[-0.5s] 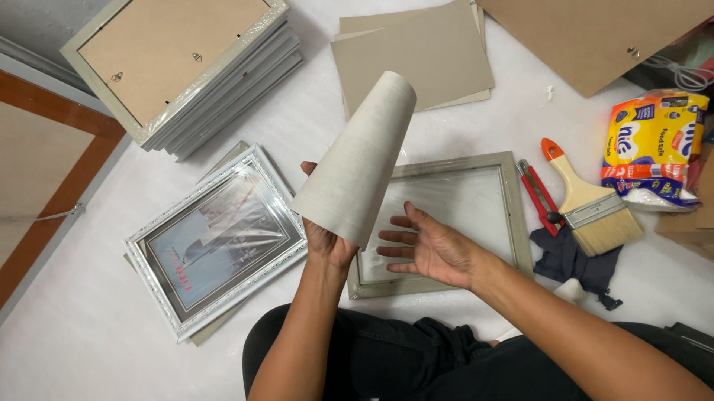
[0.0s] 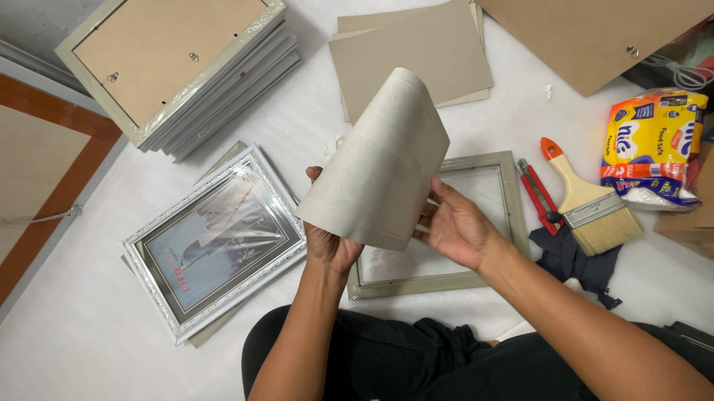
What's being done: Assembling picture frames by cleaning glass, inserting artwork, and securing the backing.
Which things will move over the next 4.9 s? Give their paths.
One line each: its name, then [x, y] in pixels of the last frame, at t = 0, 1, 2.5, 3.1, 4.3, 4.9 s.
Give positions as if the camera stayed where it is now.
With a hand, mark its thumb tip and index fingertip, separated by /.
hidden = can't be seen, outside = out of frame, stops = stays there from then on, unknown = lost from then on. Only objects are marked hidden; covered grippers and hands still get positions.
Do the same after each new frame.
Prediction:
white paper sheet: [379, 165] [440, 230] [434, 223] [428, 213] stops
gray-beige picture frame with glass: [437, 226] [437, 226] [434, 220] [430, 212] stops
left hand: [335, 193]/[333, 171] [375, 229]/[364, 242] [357, 224]/[345, 235] [363, 218]/[340, 226] [368, 218]/[337, 209] [369, 217]/[338, 210]
right hand: [438, 177]/[414, 188] [516, 218]/[522, 226] [499, 214]/[525, 213] [495, 203]/[527, 189] [495, 197]/[526, 181] [493, 198]/[526, 179]

